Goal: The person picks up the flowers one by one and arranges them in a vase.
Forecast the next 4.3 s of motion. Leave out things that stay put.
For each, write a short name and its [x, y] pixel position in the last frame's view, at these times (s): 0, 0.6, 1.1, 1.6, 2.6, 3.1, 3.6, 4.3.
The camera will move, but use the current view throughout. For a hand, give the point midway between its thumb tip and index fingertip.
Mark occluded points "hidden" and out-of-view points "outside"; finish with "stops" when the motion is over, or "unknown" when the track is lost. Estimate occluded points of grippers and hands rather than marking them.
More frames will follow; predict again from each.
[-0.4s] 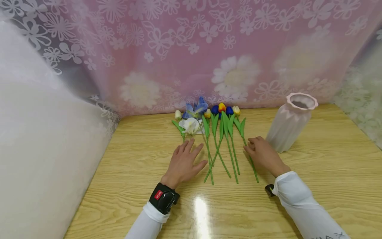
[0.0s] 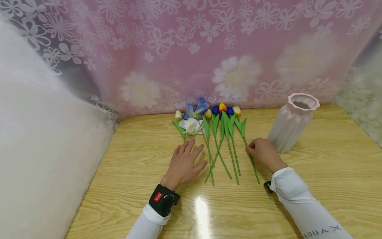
pale yellow tulip: [244, 138] [244, 139] [250, 130] [253, 115] [286, 77] [325, 51] [361, 30] [339, 50]
right hand: [250, 151] [251, 152] [254, 145] [256, 134] [283, 106] [311, 84] [335, 66] [323, 79]

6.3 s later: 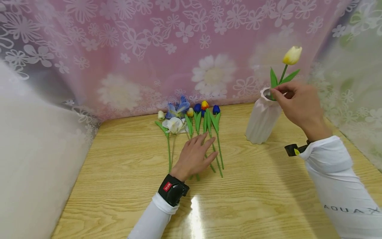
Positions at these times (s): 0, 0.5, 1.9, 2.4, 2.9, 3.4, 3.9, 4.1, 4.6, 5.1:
blue tulip: [218, 134] [218, 134] [218, 134] [218, 134] [216, 134] [218, 133] [221, 122] [222, 116] [233, 100] [246, 89]
left hand: [218, 145] [210, 146] [198, 148] [197, 149] unknown
right hand: [274, 92] [250, 103] [222, 134] [220, 140] [221, 142] [223, 141] [224, 130] [225, 126] [234, 114] [245, 104]

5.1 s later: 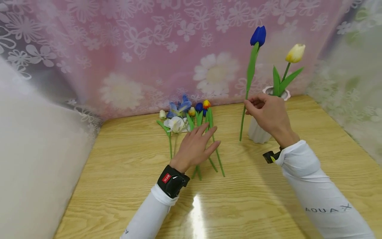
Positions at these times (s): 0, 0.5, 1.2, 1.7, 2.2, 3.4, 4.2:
blue tulip: [248, 88] [266, 75] [299, 52] [321, 34] [293, 59] [272, 94] [270, 93]
left hand: [220, 135] [229, 130] [236, 127] [239, 124] unknown
right hand: [247, 103] [263, 91] [290, 68] [308, 50] [287, 76] [278, 87] [240, 115]

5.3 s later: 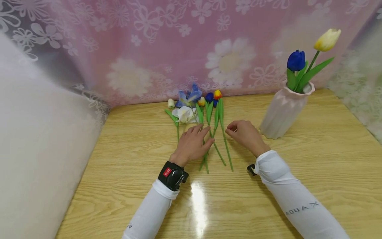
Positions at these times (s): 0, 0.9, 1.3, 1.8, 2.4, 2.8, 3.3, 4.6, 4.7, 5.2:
orange and yellow tulip: [223, 127] [222, 129] [223, 129] [224, 122] [231, 110] [248, 96] [268, 83] [361, 32] [365, 28] outside
left hand: [214, 134] [207, 134] [207, 135] [211, 135] [216, 134] [225, 133] [234, 130] [259, 124] unknown
right hand: [229, 131] [225, 137] [226, 137] [227, 131] [232, 121] [246, 112] [265, 103] [335, 56] [342, 50] [356, 28]

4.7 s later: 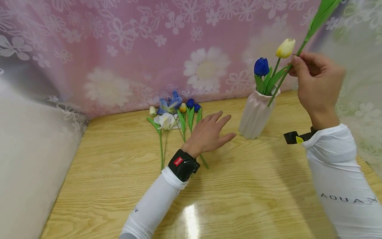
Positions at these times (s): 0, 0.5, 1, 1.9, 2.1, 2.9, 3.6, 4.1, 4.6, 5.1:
orange and yellow tulip: [307, 39] [320, 21] [303, 39] [282, 63] [273, 86] stops
right hand: [295, 58] [303, 39] [289, 59] [278, 76] [280, 76] [260, 94] [235, 110] [220, 122] [212, 127] [203, 133]

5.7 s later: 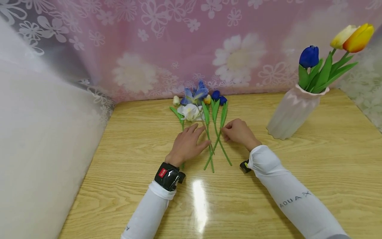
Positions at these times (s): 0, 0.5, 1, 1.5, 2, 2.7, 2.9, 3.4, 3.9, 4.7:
blue tulip with curved stem: [221, 128] [221, 128] [224, 128] [231, 120] [240, 107] [281, 77] [296, 69] [358, 46] outside outside
left hand: [210, 134] [210, 135] [210, 135] [213, 135] [220, 134] [236, 133] [240, 131] [253, 128] [261, 125] [257, 127]
right hand: [224, 132] [221, 134] [225, 132] [232, 124] [239, 115] [276, 95] [290, 87] [337, 64] outside [377, 45]

